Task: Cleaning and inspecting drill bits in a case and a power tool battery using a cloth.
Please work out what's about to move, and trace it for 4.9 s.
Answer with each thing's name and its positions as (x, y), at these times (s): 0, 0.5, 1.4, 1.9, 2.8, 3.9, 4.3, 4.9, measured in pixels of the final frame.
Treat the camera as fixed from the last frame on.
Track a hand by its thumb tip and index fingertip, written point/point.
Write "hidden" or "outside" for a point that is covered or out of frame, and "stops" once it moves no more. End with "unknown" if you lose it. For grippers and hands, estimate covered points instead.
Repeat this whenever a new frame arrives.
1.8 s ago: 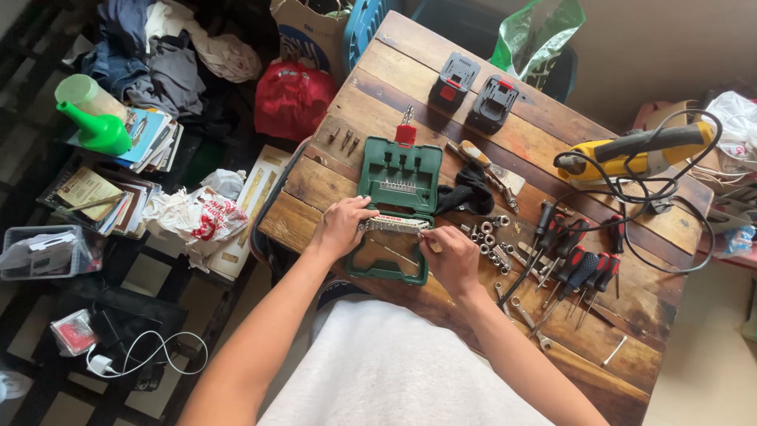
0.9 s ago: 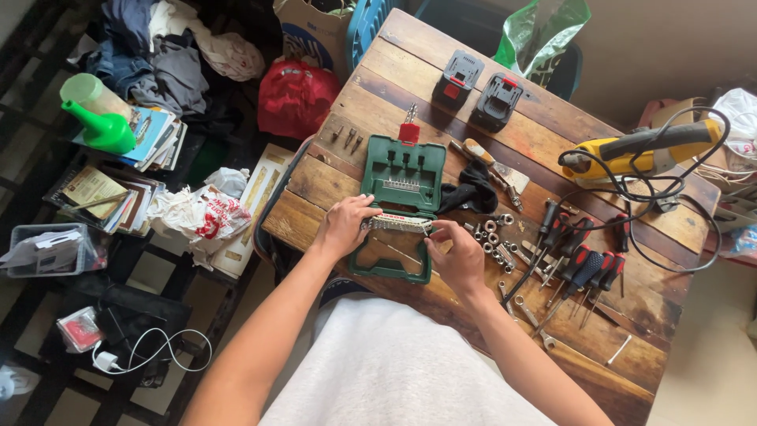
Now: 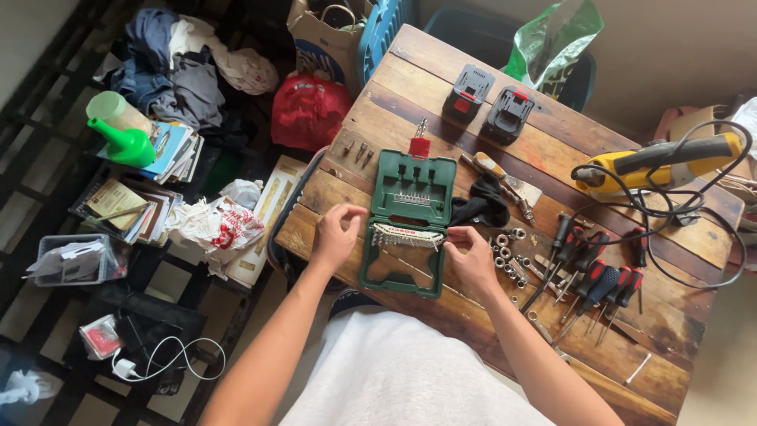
thin metal drill bit: (420, 128) (420, 128) (420, 128) (405, 107) (408, 207) (458, 253) (414, 273) (412, 262)
left hand: (357, 215)/(362, 211) (394, 152)/(392, 152) (410, 133)/(400, 128) (408, 117)/(399, 120) (411, 193)/(405, 191) (376, 249)/(381, 222) (394, 246)/(396, 232) (392, 244)/(399, 230)
right hand: (446, 244)/(449, 232) (448, 239)/(449, 232) (447, 238)/(444, 237) (447, 238)/(445, 236) (456, 230)/(454, 228) (452, 249)/(453, 245) (413, 272)/(411, 263) (415, 272)/(413, 261)

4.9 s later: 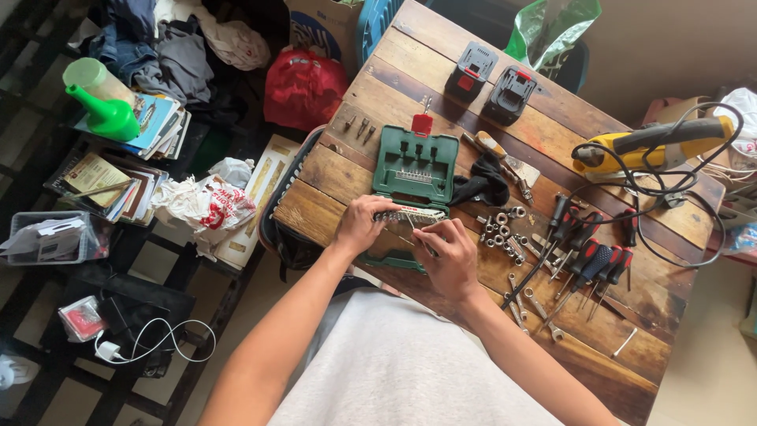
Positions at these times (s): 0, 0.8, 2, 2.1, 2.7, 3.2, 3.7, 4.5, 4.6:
thin metal drill bit: (415, 231) (411, 222) (455, 224) (451, 226) (441, 224) stops
right hand: (416, 243)/(415, 232) (407, 231)/(408, 226) (453, 227)/(458, 219) (451, 232)/(453, 224) (442, 228)/(445, 220) (443, 230)/(446, 224) (443, 228)/(448, 225) (441, 230)/(443, 226) (440, 231)/(441, 225)

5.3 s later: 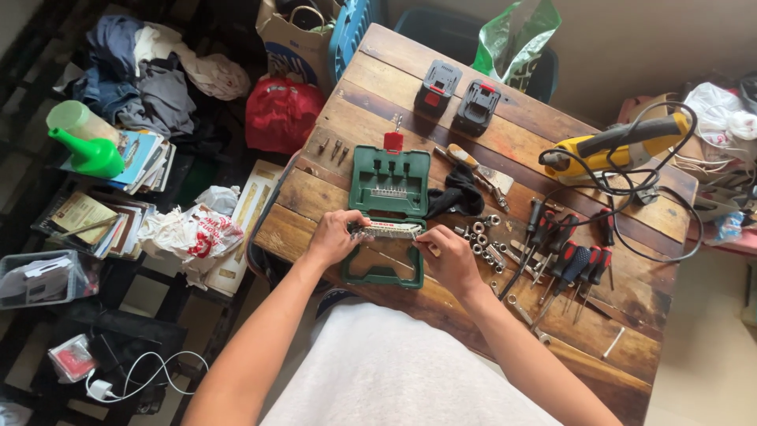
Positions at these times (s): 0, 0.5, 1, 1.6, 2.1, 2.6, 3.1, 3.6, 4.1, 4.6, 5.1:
long silver drill bit: (397, 122) (397, 122) (397, 122) (397, 122) (397, 122) (397, 122) (397, 122) (390, 103) (348, 111) (419, 228) (449, 261)
left hand: (372, 235)/(366, 224) (352, 232)/(358, 221) (354, 230)/(356, 219) (350, 231)/(357, 219) (339, 208)/(349, 200) (380, 145)/(378, 146) (400, 131)/(387, 131) (394, 112)/(387, 115) (358, 125)/(351, 129) (428, 216)/(419, 212) (337, 242)/(345, 231)
right hand: (418, 245)/(419, 238) (419, 240)/(417, 228) (416, 242)/(418, 237) (419, 239)/(414, 229) (429, 233)/(433, 236) (431, 231)/(427, 238) (432, 230)/(425, 238) (433, 231)/(425, 239) (431, 233)/(427, 237) (418, 233)/(427, 222) (448, 251)/(443, 254)

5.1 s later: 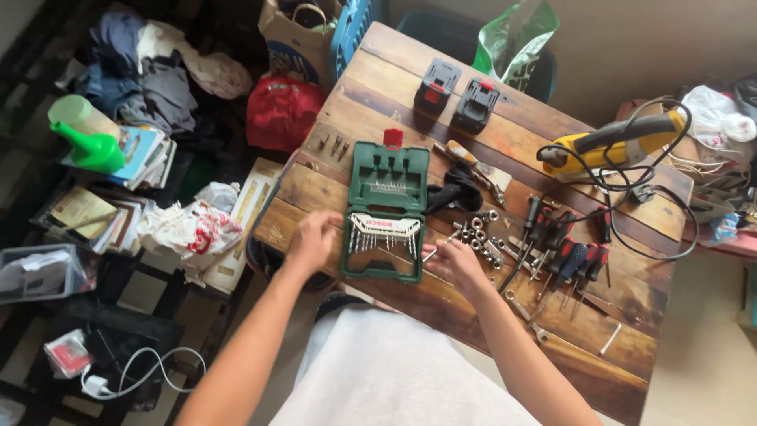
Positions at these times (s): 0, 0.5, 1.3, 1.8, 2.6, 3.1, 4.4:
long silver drill bit: (440, 246) (429, 244) (450, 226) (435, 236) (428, 238) stops
left hand: (331, 229)/(339, 218) (348, 244)/(349, 217) (356, 231)/(357, 220) (357, 231)/(358, 217) (366, 233)/(366, 219) stops
right hand: (440, 242)/(435, 246) (427, 241)/(424, 245) (448, 225)/(448, 223) (429, 235)/(430, 231) (424, 240)/(428, 235) stops

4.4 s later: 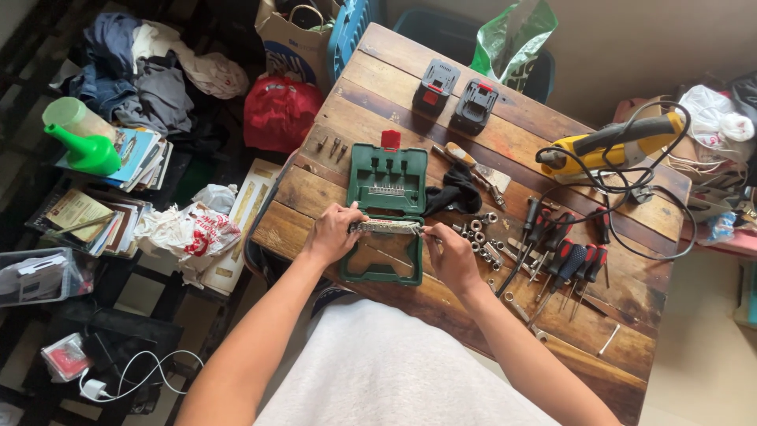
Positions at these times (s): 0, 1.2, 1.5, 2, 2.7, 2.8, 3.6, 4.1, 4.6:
long silver drill bit: (429, 234) (437, 230) (430, 233) (427, 235) (436, 232) (432, 236) (392, 186) (377, 179) (385, 184)
left hand: (364, 232)/(365, 218) (351, 239)/(370, 217) (352, 237)/(370, 217) (353, 236)/(370, 218) (342, 226)/(346, 214) (343, 234)/(344, 226) (353, 240)/(355, 220) (348, 239)/(344, 225) (351, 240)/(349, 230)
right hand: (424, 235)/(428, 231) (429, 231)/(428, 235) (420, 238)/(426, 240) (417, 242)/(420, 238) (435, 229)/(431, 232) (430, 230)/(427, 234) (407, 194)/(406, 188) (392, 180)/(388, 178) (394, 187)/(390, 181)

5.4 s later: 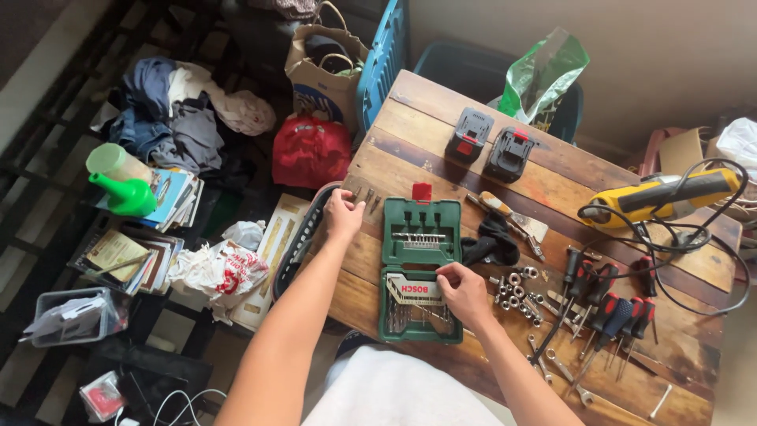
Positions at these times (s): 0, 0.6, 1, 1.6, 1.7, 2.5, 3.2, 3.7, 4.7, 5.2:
short screwdriver bit: (356, 193) (356, 193) (382, 269) (431, 264) (436, 258) (463, 252) (450, 240) stops
left hand: (362, 203)/(348, 194) (357, 196)/(351, 200) (382, 264)/(376, 262) (403, 255)/(396, 243) (388, 254)/(377, 250) (387, 257)/(378, 253) (384, 253)/(375, 249) (386, 256)/(377, 252) stops
right hand: (440, 277)/(440, 272) (440, 276)/(439, 273) (437, 275)/(437, 272) (432, 264)/(426, 265) (439, 258)/(431, 260) (468, 249)/(466, 245) (450, 238)/(465, 230) (445, 237)/(466, 239) (443, 240)/(461, 250) (456, 251)/(466, 243)

